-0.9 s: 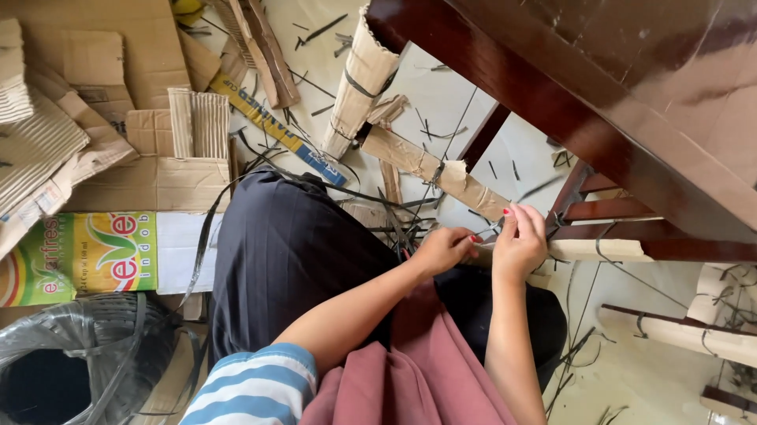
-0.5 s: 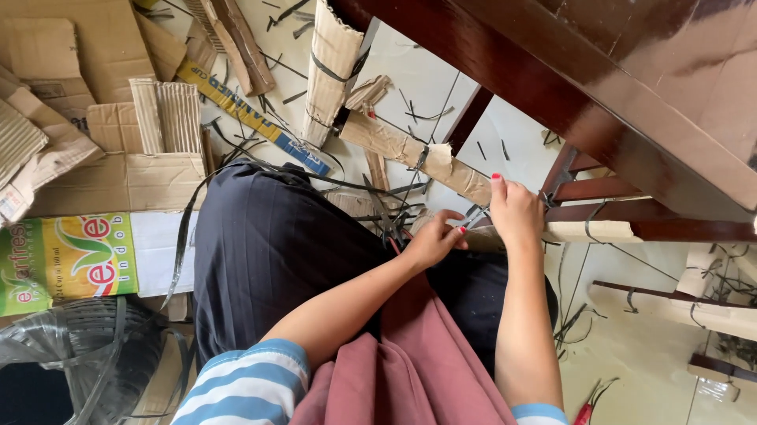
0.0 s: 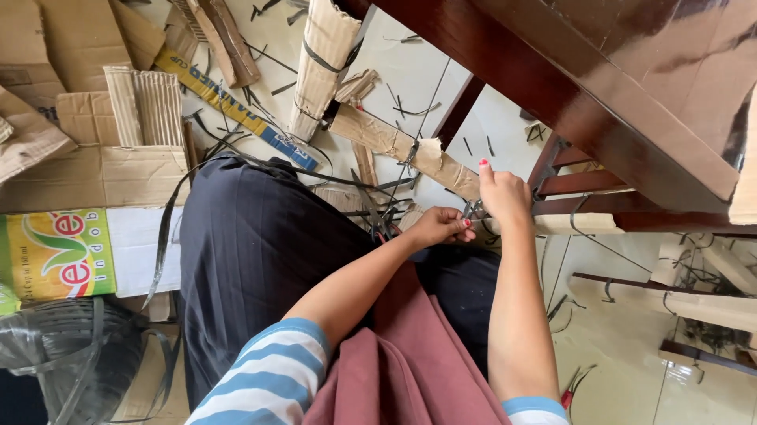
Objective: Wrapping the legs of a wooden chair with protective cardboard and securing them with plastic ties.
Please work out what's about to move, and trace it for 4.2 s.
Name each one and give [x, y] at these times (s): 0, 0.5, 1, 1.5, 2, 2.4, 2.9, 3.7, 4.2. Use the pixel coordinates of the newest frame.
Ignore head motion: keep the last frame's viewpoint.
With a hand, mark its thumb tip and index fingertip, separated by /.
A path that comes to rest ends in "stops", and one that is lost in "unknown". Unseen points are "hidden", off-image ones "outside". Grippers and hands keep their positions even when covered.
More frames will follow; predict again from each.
black plastic tie strip: [473, 213] [465, 216] [493, 207] [492, 211] [492, 208] [489, 204] [487, 204] [488, 212] [483, 211]
left hand: [471, 221]/[469, 227] [460, 230]/[458, 228] [464, 235]/[463, 237] [477, 216]/[492, 205] [489, 220]/[487, 219] [485, 218]/[480, 224] [481, 199]/[491, 194] [484, 221]/[474, 209] [462, 222]/[461, 212]
right hand: [484, 162]/[484, 188] [477, 208]/[491, 189] [492, 216]/[496, 209] [480, 246]/[476, 243] [513, 236]/[504, 216] [489, 216]/[494, 206] [489, 214]/[482, 215] [489, 223]/[485, 220] [493, 212]/[493, 208]

